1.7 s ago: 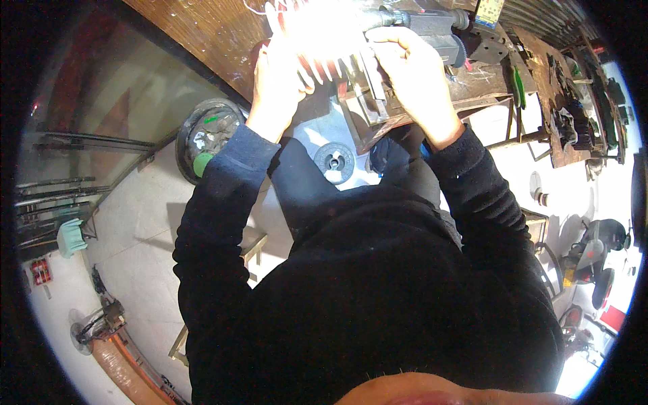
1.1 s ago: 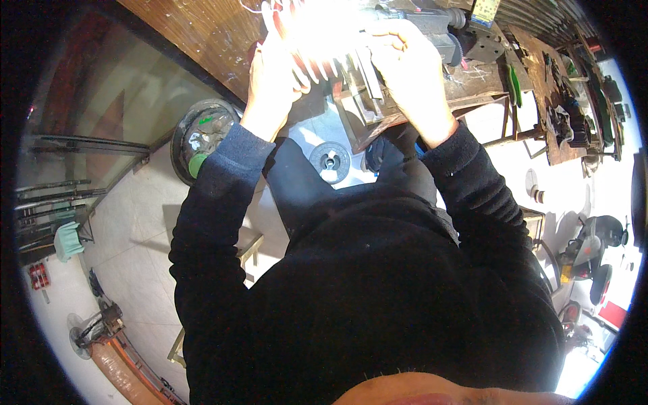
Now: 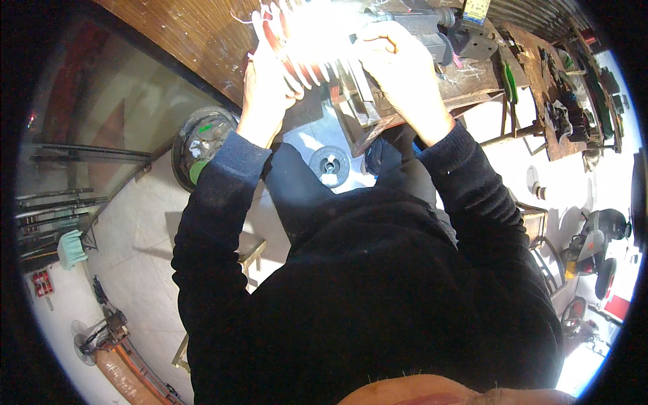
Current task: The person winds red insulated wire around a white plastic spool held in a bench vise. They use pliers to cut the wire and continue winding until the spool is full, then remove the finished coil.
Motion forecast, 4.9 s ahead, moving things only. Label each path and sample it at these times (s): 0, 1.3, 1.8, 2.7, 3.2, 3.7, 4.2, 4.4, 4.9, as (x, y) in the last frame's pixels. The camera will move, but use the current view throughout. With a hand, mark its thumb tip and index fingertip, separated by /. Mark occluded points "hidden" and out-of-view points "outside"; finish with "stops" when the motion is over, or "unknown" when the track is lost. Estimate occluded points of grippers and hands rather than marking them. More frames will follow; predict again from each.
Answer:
left hand: (258, 33)/(297, 36) (269, 36)/(302, 35) (267, 40)/(300, 44) (260, 35)/(302, 43) (258, 39)/(300, 41) (264, 40)/(301, 38) (267, 42)/(298, 35) (271, 41)/(304, 36) (263, 41)/(299, 36)

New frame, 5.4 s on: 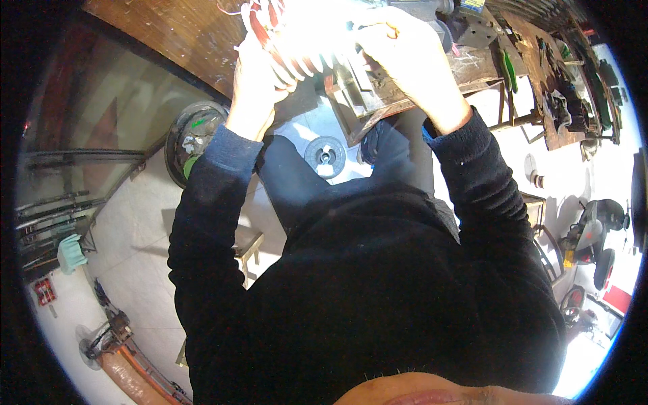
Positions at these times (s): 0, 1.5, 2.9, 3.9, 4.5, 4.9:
white plastic spool wound with red wire: (290, 35) (289, 33) (321, 38) (306, 38) stops
left hand: (257, 31)/(292, 27) (248, 26)/(283, 17) (276, 31)/(305, 27) (255, 45)/(291, 44) (248, 36)/(270, 36) (246, 39)/(266, 32)
right hand: (362, 31)/(348, 3) (363, 40)/(361, 31) (370, 40)/(370, 27) (367, 43)/(360, 22) (364, 29)/(344, 2) (375, 40)/(376, 35)

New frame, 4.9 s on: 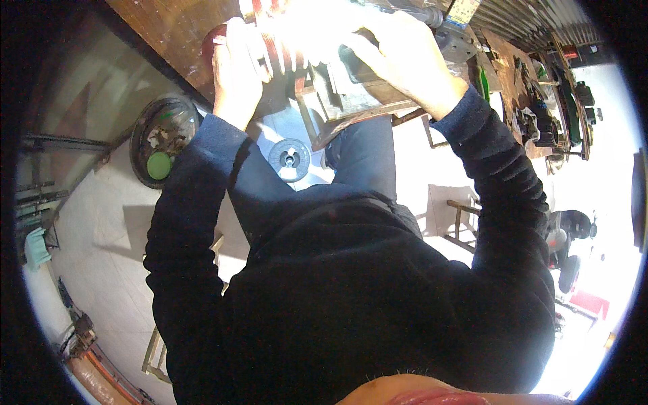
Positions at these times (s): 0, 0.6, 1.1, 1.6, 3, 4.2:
white plastic spool wound with red wire: (291, 33) (286, 33) (281, 28) (274, 30) (293, 30) (286, 27)
small metal nut: hidden (378, 29) (422, 77) (411, 78) hidden (412, 78)
left hand: (229, 30)/(250, 25) (231, 30)/(251, 24) (228, 21)/(258, 20) (229, 11)/outside (263, 33)/(272, 28) (244, 13)/(273, 29)
right hand: (360, 45)/(361, 40) (397, 35)/(401, 35) (422, 76)/(427, 75) (422, 83)/(423, 75) (357, 28)/(342, 38) (336, 41)/(333, 40)

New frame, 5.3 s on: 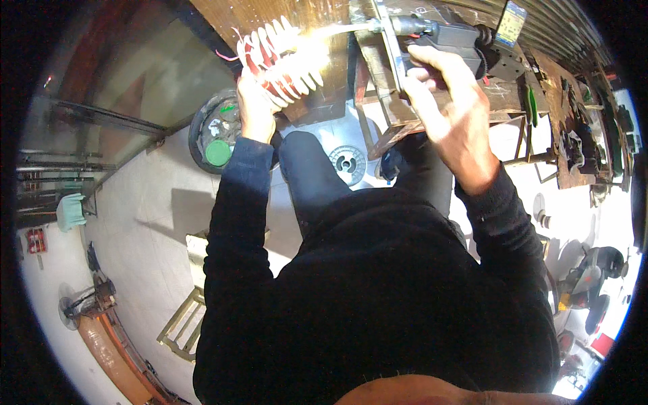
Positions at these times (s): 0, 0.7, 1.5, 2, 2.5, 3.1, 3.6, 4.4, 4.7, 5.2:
white plastic spool wound with red wire: (282, 64) (417, 184) (496, 166) (511, 141) (540, 111) (617, 181) (623, 208) (592, 183) (593, 185) (574, 183)
bundle of red wire coils: hidden (377, 145) (445, 107) (483, 88) (512, 55) (618, 115) (625, 158) (580, 150) (581, 158) (563, 161)
left hand: (249, 57)/(270, 42) (394, 158)/(406, 138) (471, 110)/(473, 136) (486, 92)/(484, 112) (530, 72)/(529, 93) (624, 137)/(617, 147) (628, 174)/(623, 183) (583, 160)/(581, 165) (584, 164)/(583, 171) (568, 168)/(564, 170)
right hand: (409, 86)/(413, 50) (432, 190)/(451, 144) (510, 175)/(509, 153) (520, 149)/(512, 134) (545, 137)/(529, 123) (619, 196)/(603, 177) (628, 216)/(614, 207) (604, 181)/(593, 183) (601, 184)/(594, 176) (581, 183)/(573, 174)

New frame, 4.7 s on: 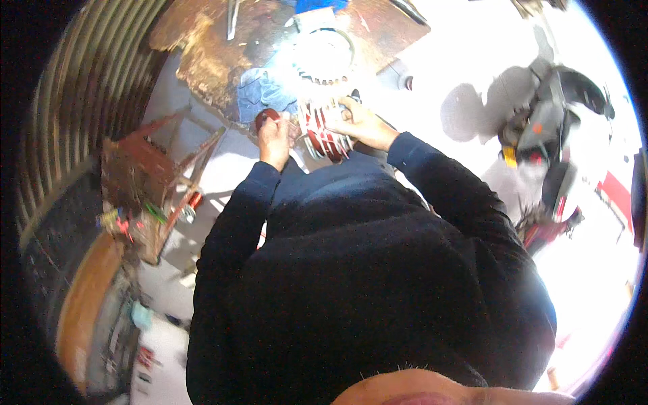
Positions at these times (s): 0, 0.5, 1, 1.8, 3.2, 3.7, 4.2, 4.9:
white plastic spool wound with red wire: (326, 129) (315, 120) (311, 113) (299, 117) (303, 111) (304, 103) stops
bundle of red wire coils: (267, 119) (265, 123) (266, 127) (268, 134) (285, 135) (286, 127) (278, 115) (284, 120)
left hand: (286, 114)/(292, 124) (284, 119)/(286, 119) (291, 123)/(286, 114) (289, 127)/(277, 116) (276, 122)/(273, 114) (274, 119)/(268, 106) (267, 118)/(259, 106) (273, 121)/(271, 111)
right hand: (332, 127)/(332, 100) (321, 118)/(319, 97) (320, 114)/(306, 89) (313, 121)/(298, 93) (314, 122)/(300, 100) (311, 110)/(301, 76) stops

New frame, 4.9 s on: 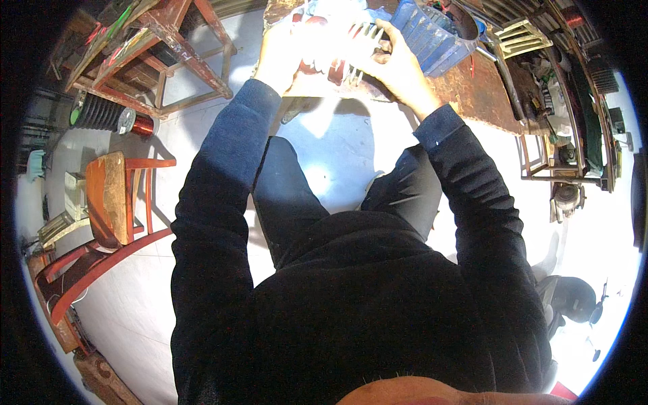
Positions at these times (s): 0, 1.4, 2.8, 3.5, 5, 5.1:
bundle of red wire coils: (312, 47) (304, 54) (286, 56) (286, 56) hidden hidden
left hand: (304, 28)/(312, 25) (293, 37)/(281, 33) (341, 54)/(341, 38) (346, 59)/(340, 43) (331, 32)/(332, 25) (333, 28)/(332, 15)
right hand: (356, 65)/(378, 26) (365, 57)/(381, 25) (355, 71)/(379, 25) (350, 72)/(377, 26) (346, 79)/(346, 34) (346, 78)/(353, 29)

